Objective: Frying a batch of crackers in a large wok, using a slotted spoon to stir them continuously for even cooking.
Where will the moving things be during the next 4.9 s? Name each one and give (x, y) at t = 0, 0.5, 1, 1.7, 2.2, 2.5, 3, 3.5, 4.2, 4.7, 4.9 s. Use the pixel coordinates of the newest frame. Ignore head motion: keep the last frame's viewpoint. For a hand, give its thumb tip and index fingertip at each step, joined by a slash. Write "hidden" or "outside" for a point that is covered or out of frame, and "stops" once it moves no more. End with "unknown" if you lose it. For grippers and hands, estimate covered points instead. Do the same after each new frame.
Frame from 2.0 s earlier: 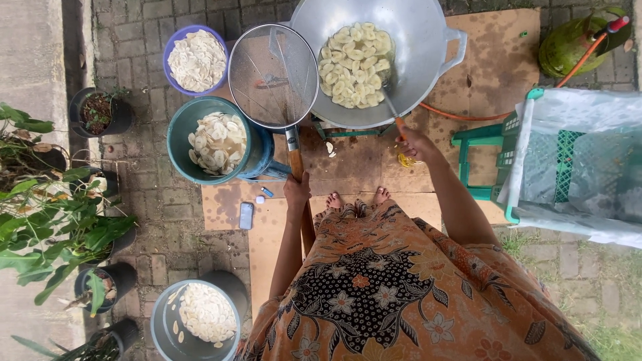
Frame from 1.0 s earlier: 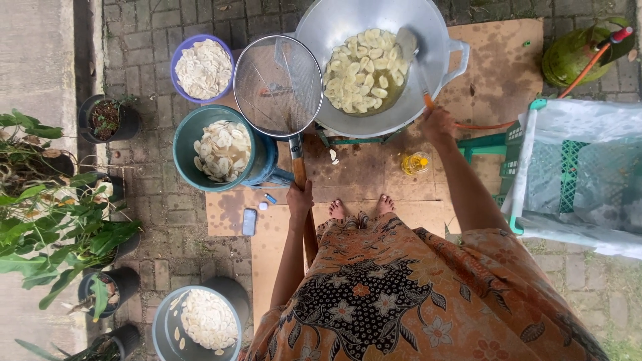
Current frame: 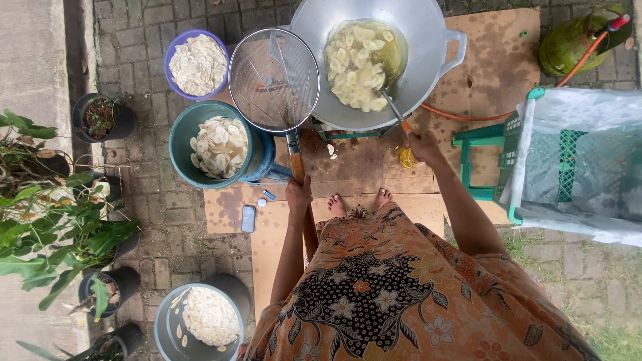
metal spatula with orange handle: (391, 104) (412, 61) (383, 71) (382, 85) (388, 98) (404, 77) (383, 73) (369, 71) (391, 112) (417, 88) (398, 97)
right hand: (405, 133)/(407, 145) (422, 106)/(436, 106) (403, 100)/(412, 113) (397, 125)/(405, 136) (404, 124)/(414, 130) (411, 113)/(422, 121) (400, 101)/(410, 109) (387, 99)/(397, 106) (407, 138)/(406, 152) (416, 127)/(429, 129) (409, 125)/(419, 129)

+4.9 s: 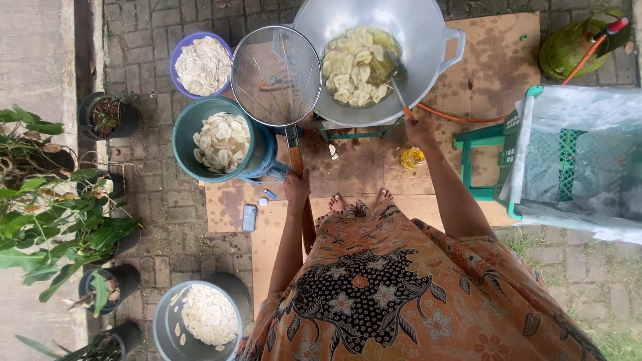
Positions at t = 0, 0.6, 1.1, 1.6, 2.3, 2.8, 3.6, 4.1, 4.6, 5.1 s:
metal spatula with orange handle: (397, 91) (400, 92) (419, 49) (372, 76) (420, 87) (353, 98) (426, 70) (370, 75) (409, 79) (374, 105)
right hand: (408, 119)/(417, 123) (413, 121)/(424, 127) (425, 86)/(438, 90) (398, 105)/(406, 114) (421, 123)/(431, 131) (366, 129)/(373, 141) (426, 112)/(437, 120) (387, 96)/(391, 109) (415, 118)/(425, 128) (386, 140)/(393, 150)

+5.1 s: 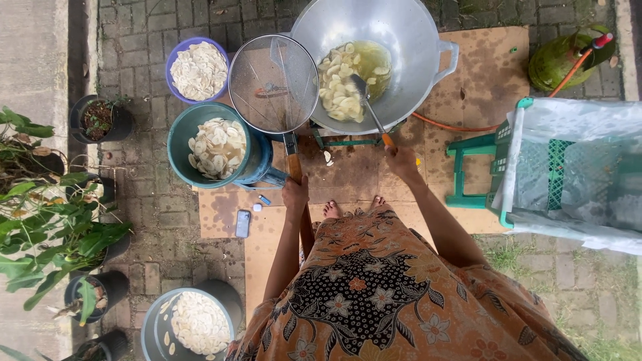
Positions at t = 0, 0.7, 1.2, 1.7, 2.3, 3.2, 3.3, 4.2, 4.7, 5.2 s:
metal spatula with orange handle: (372, 113) (387, 98) (407, 75) (377, 88) (382, 75) (382, 104) (377, 102) (396, 93) (395, 79) (383, 82)
right hand: (384, 148)/(390, 158) (399, 138)/(410, 149) (418, 103)/(429, 111) (395, 121)/(405, 131) (395, 95)/(407, 104) (399, 132)/(403, 144) (393, 134)/(397, 148) (400, 127)/(409, 136) (405, 114)/(414, 123) (402, 103)/(411, 111)

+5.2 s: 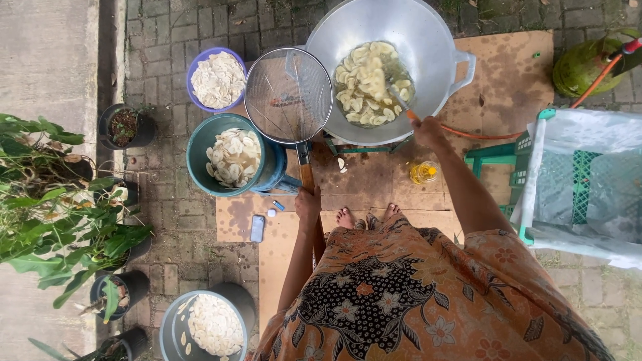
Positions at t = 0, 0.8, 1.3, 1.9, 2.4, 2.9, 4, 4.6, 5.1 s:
metal spatula with orange handle: (397, 97) (401, 123) (427, 79) (409, 84) (384, 103) (385, 127) (407, 127) (396, 119) (404, 100)
right hand: (417, 118)/(426, 126) (417, 143)/(424, 159) (434, 116)/(448, 120) (416, 120)/(428, 125) (406, 136)/(417, 142) (402, 163)/(413, 170) (419, 165)/(430, 175) (411, 152)/(424, 160) (415, 136)/(424, 143)

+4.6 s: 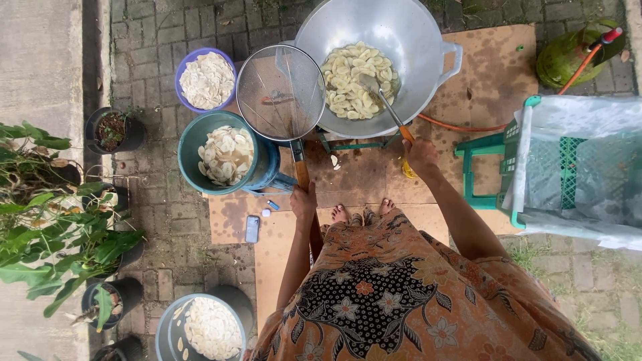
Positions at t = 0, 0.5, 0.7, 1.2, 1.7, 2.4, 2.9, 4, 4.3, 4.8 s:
round mesh strainer with wooden handle: (281, 94) (283, 97) (283, 98) (290, 99) (298, 99) (297, 93) stops
metal spatula with orange handle: (388, 108) (395, 89) (395, 96) (406, 122) (406, 128) (406, 128) (406, 129) (405, 135) stops
left hand: (312, 180)/(301, 188) (313, 184)/(300, 190) (313, 187)/(300, 191) (314, 192)/(304, 198) (322, 197)/(310, 203) (321, 200)/(314, 200) stops
right hand: (404, 140)/(417, 148) (407, 125)/(416, 131) (410, 133)/(421, 140) (418, 167)/(426, 178) (417, 175)/(425, 187) (417, 174)/(424, 187) (416, 178)/(423, 190) (414, 179)/(421, 192) stops

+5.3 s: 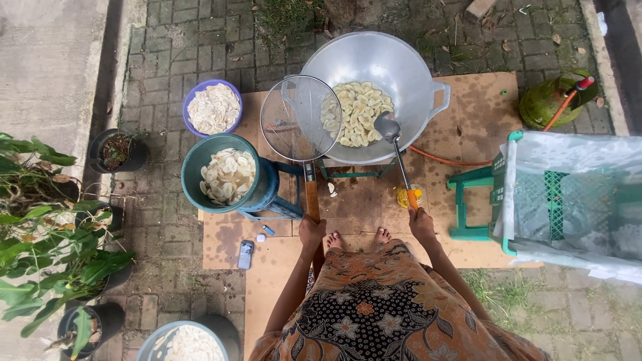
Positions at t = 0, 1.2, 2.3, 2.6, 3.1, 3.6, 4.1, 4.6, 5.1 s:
metal spatula with orange handle: (400, 162) (401, 158) (381, 122) (379, 126) (368, 117) (386, 113) (403, 117) (383, 136) (399, 106)
left hand: (322, 221)/(314, 223) (323, 221)/(316, 223) (322, 209)/(315, 221) stops
right hand: (408, 206)/(415, 215) (410, 199)/(415, 211) (394, 157)/(404, 162) (391, 159)/(400, 164) (382, 147)/(392, 153) (396, 152)/(404, 161) (411, 152)/(421, 160) (393, 170)/(402, 181) (408, 139)/(423, 136)

